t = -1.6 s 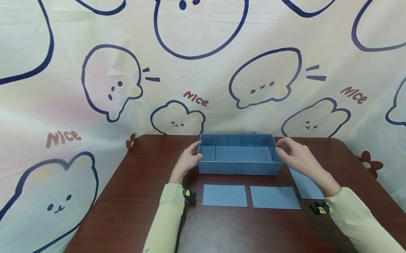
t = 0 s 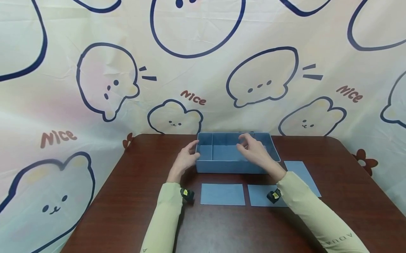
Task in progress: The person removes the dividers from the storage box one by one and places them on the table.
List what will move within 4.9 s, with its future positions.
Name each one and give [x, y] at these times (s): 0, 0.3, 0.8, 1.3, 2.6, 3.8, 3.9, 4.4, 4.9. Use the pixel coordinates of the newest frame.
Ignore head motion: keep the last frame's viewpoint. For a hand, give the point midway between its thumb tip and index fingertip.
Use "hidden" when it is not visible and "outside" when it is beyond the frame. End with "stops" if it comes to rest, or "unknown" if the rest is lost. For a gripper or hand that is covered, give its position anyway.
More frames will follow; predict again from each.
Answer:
right hand: [234, 142] [227, 143] [220, 141] [215, 140] [207, 143] stops

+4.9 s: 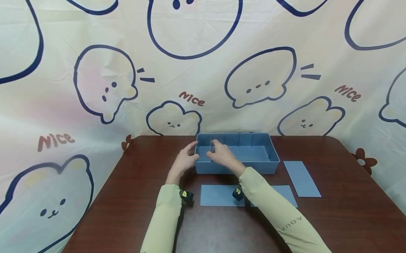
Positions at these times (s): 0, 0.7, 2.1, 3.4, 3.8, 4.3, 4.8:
blue plastic divider: [211, 147] [211, 146] [212, 143] [212, 138] [210, 138] [213, 138] [214, 137]
right hand: [206, 147] [206, 144] [205, 141] [207, 135] [208, 133] [213, 132] [216, 131]

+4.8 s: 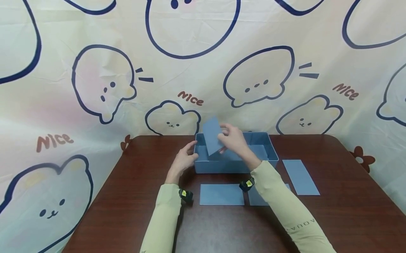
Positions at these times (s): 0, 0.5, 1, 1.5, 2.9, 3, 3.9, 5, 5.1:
blue plastic divider: [213, 136] [216, 136] [223, 137] [231, 135] [252, 138] [254, 138] [268, 143] [287, 150] [289, 150]
right hand: [215, 130] [220, 130] [225, 133] [233, 132] [258, 137] [260, 137] [274, 142] [293, 149] [295, 149]

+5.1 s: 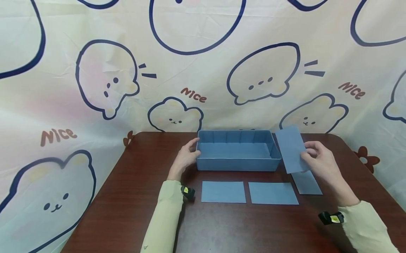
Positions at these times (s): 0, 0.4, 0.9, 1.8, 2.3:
blue plastic divider: [292, 149] [296, 151] [302, 150] [314, 158] [321, 161]
right hand: [299, 148] [304, 150] [309, 150] [319, 156] [325, 159]

